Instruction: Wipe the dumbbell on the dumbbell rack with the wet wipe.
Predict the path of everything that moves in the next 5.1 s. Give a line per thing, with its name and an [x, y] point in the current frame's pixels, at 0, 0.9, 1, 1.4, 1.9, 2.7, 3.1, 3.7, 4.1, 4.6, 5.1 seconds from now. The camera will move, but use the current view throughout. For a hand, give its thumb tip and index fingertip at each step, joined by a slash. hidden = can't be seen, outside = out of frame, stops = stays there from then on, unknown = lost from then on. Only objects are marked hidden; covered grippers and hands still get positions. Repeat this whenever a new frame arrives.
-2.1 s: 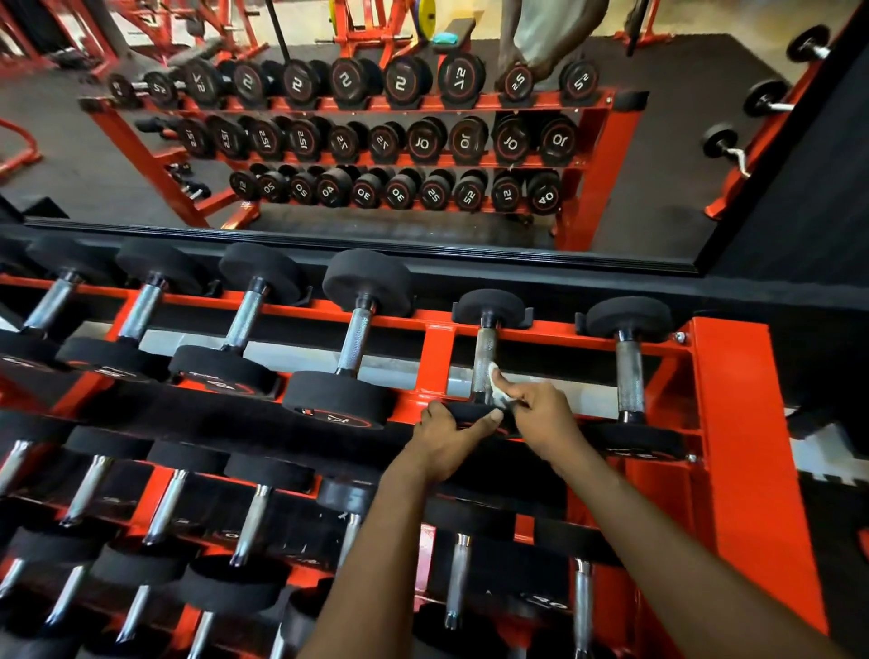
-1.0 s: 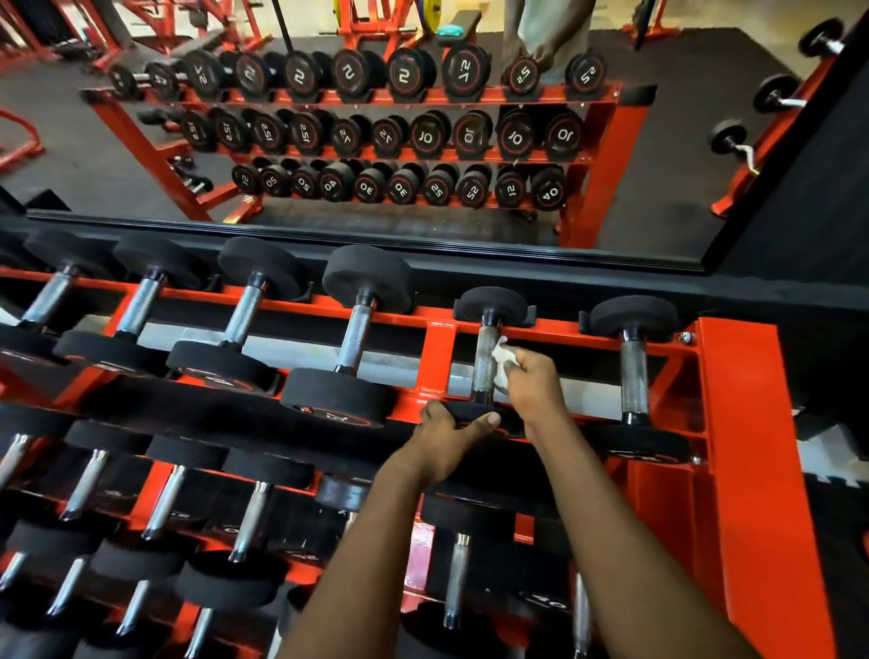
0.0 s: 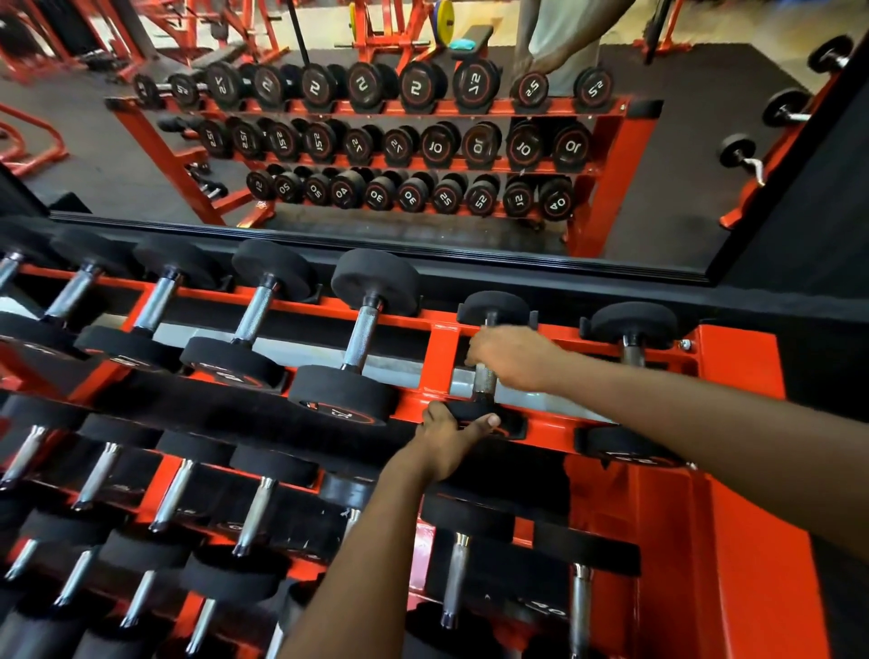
white wet wipe: [537, 347] [644, 400] [643, 399] [646, 395] [653, 403] [629, 332] [633, 349] [640, 373] [650, 360] [648, 378] [665, 402]
left hand: [502, 414]/[450, 408] [676, 442]/[589, 436] [674, 445]/[586, 432] [671, 450]/[587, 425] [673, 448]/[585, 420] [677, 449]/[586, 423] [675, 449]/[589, 424] [675, 448]/[583, 419] [669, 446]/[584, 422] [669, 446]/[585, 423] [665, 450]/[581, 417]
right hand: [490, 358]/[475, 364] [653, 429]/[639, 428] [649, 418]/[646, 430] [633, 410]/[642, 412] [665, 403]/[653, 399] [633, 367]/[613, 373] [633, 407]/[609, 411] [662, 384]/[620, 342] [644, 357]/[629, 354] [645, 362]/[634, 366] [678, 406]/[659, 390]

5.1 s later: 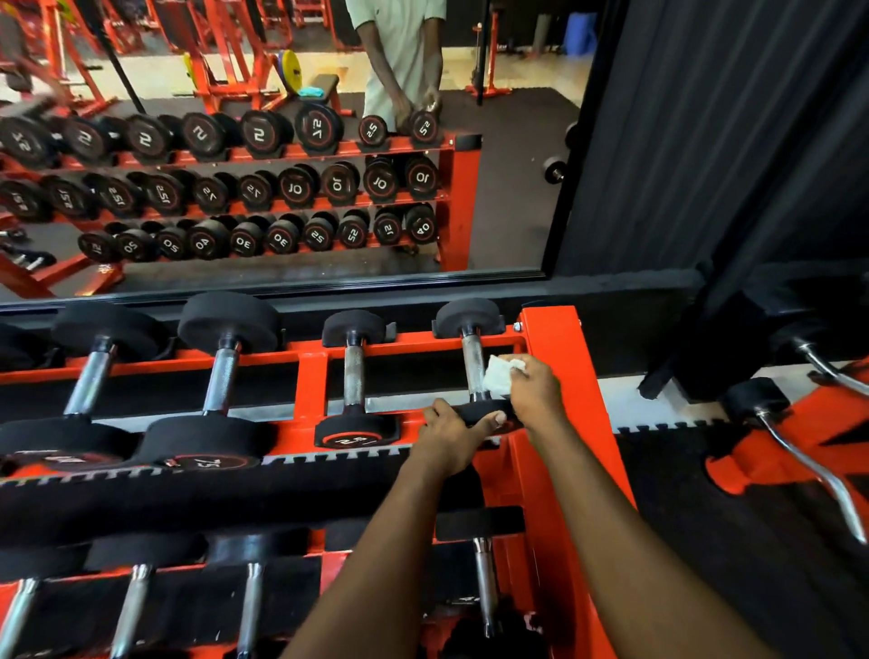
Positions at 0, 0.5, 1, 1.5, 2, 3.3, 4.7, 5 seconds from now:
white wet wipe: [501, 375] [454, 549] outside outside outside hidden [511, 556] [504, 607]
left hand: [502, 413]/[443, 406] [433, 541]/[421, 534] outside outside outside outside outside outside
right hand: [510, 376]/[496, 367] [470, 542]/[463, 527] outside outside outside [480, 601]/[480, 600] [514, 585]/[519, 583] [503, 613]/[501, 607]

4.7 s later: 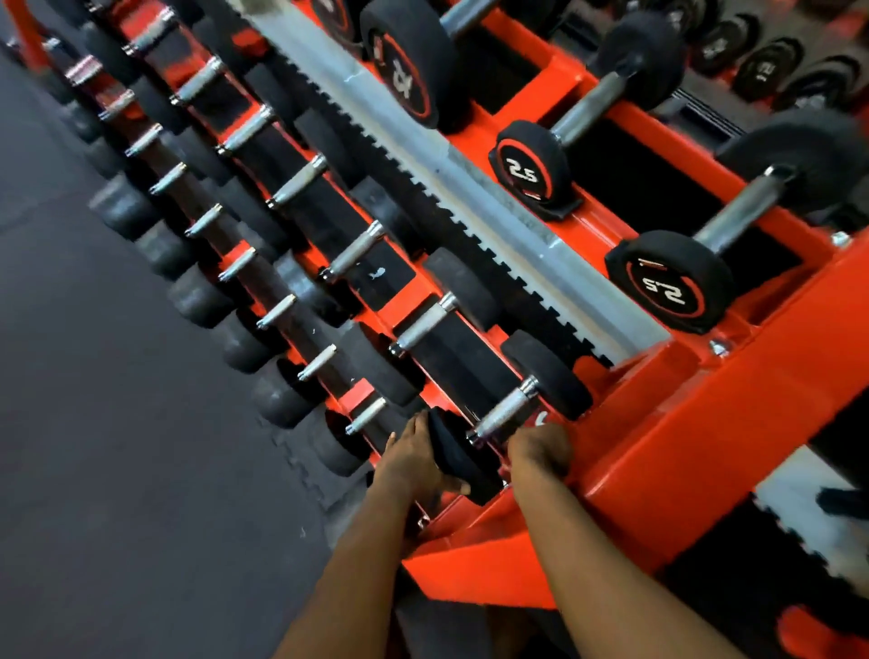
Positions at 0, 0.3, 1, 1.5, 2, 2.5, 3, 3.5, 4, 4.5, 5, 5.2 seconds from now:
white wet wipe: [540, 420] [497, 439] [515, 423] [534, 399] [514, 409] [479, 404] hidden hidden hidden [478, 405] [406, 314] [406, 317]
left hand: [470, 488]/[419, 408] [468, 493]/[420, 412] [468, 489]/[420, 407] [470, 493]/[419, 412] [467, 486]/[419, 410] [469, 488]/[417, 409] [469, 487]/[419, 406] [469, 485]/[418, 406] [468, 486]/[418, 407] [422, 440]/[406, 411] [404, 394]/[344, 318] [398, 399]/[346, 319]
right hand: [521, 436]/[525, 442] [493, 441]/[495, 438] [499, 425]/[494, 419] [518, 411]/[519, 396] [503, 418]/[501, 413] [495, 410]/[493, 407] [493, 399]/[499, 395] [487, 406]/[487, 402] [472, 410]/[474, 413] [486, 405]/[478, 389] [416, 320]/[406, 315] [398, 350]/[392, 354]

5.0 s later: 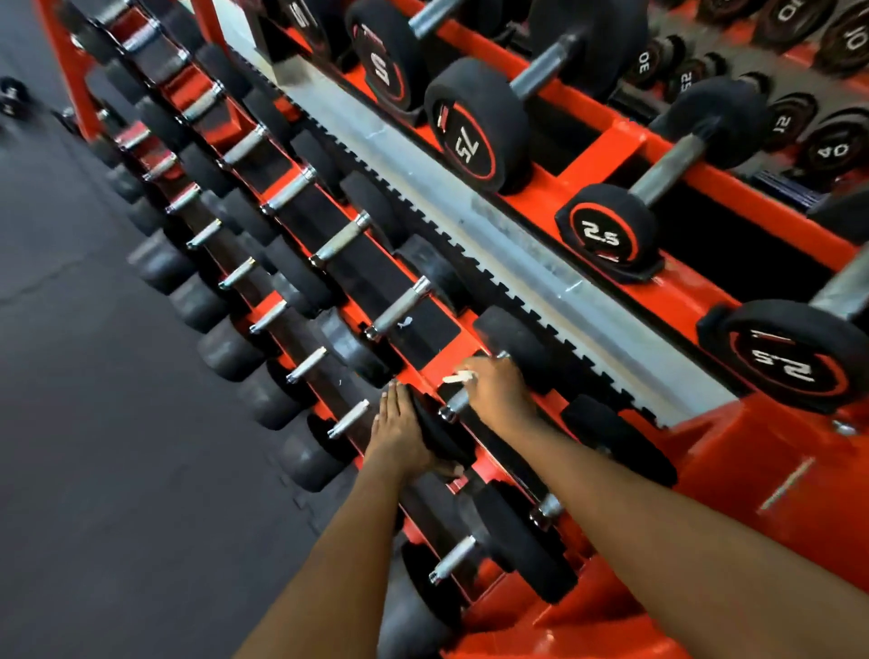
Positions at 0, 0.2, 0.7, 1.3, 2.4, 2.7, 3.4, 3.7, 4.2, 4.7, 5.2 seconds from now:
white wet wipe: [460, 378] [460, 381] [458, 389] [446, 401] [475, 389] [483, 386] [493, 381] [461, 413] [455, 412] [497, 389] [484, 405]
right hand: [472, 384]/[460, 379] [452, 418]/[442, 419] [478, 388]/[462, 379] [474, 417]/[445, 401] [475, 384]/[479, 376] [492, 416]/[490, 376] [485, 384]/[482, 378] [469, 409]/[467, 402] [452, 414]/[440, 405] [492, 386]/[489, 373] [487, 420]/[487, 395]

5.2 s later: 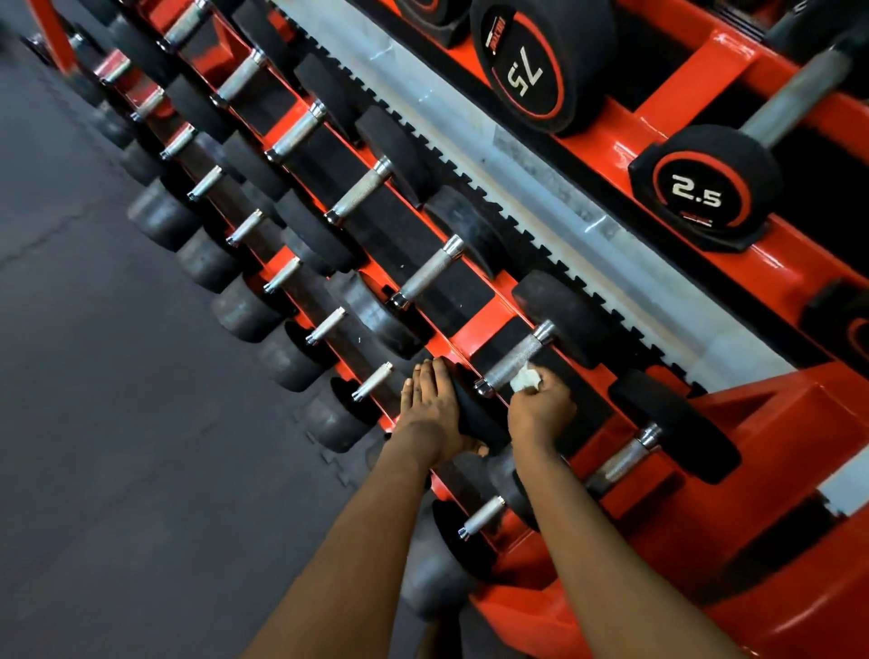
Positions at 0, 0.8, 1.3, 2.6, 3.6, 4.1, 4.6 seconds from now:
white wet wipe: [525, 379] [517, 375] [511, 372] [392, 289] [405, 278] hidden hidden
left hand: [490, 447]/[430, 354] [488, 446]/[432, 354] [484, 445]/[426, 360] [394, 348]/[348, 268] [396, 348]/[349, 273] [397, 348]/[346, 266] [395, 347]/[348, 265]
right hand: [529, 396]/[528, 369] [507, 367]/[507, 364] [514, 380]/[504, 371] [399, 288]/[390, 287] [422, 278]/[407, 266] [414, 279]/[413, 280] [408, 287]/[407, 285]

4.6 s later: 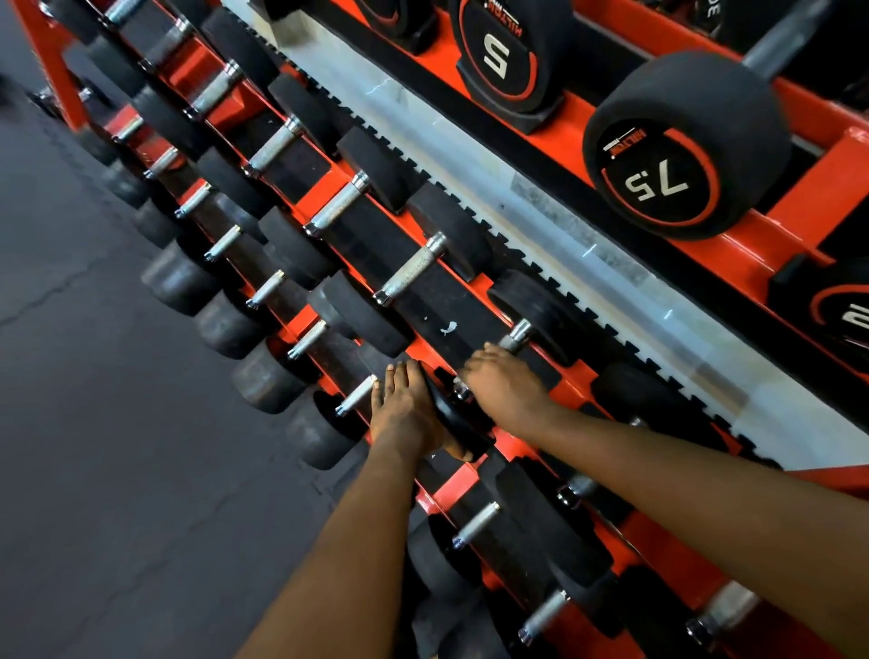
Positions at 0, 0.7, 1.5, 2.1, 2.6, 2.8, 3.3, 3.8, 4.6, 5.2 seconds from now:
white wet wipe: hidden [505, 336] [523, 350] [470, 398] [472, 387] [475, 391] [499, 391] [417, 291] [402, 257] [412, 241]
left hand: [471, 456]/[406, 357] [471, 454]/[408, 359] [471, 456]/[407, 359] [472, 457]/[410, 361] [469, 455]/[412, 361] [471, 456]/[408, 357] [468, 456]/[408, 359] [377, 333]/[313, 269] [379, 345]/[327, 265] [378, 346]/[329, 267]
right hand: [476, 381]/[471, 376] [511, 362]/[499, 330] [516, 352]/[514, 342] [461, 393]/[462, 395] [468, 385]/[458, 380] [476, 388]/[463, 380] [491, 394]/[488, 385] [433, 302]/[415, 282] [410, 262]/[406, 264] [417, 278]/[394, 247]

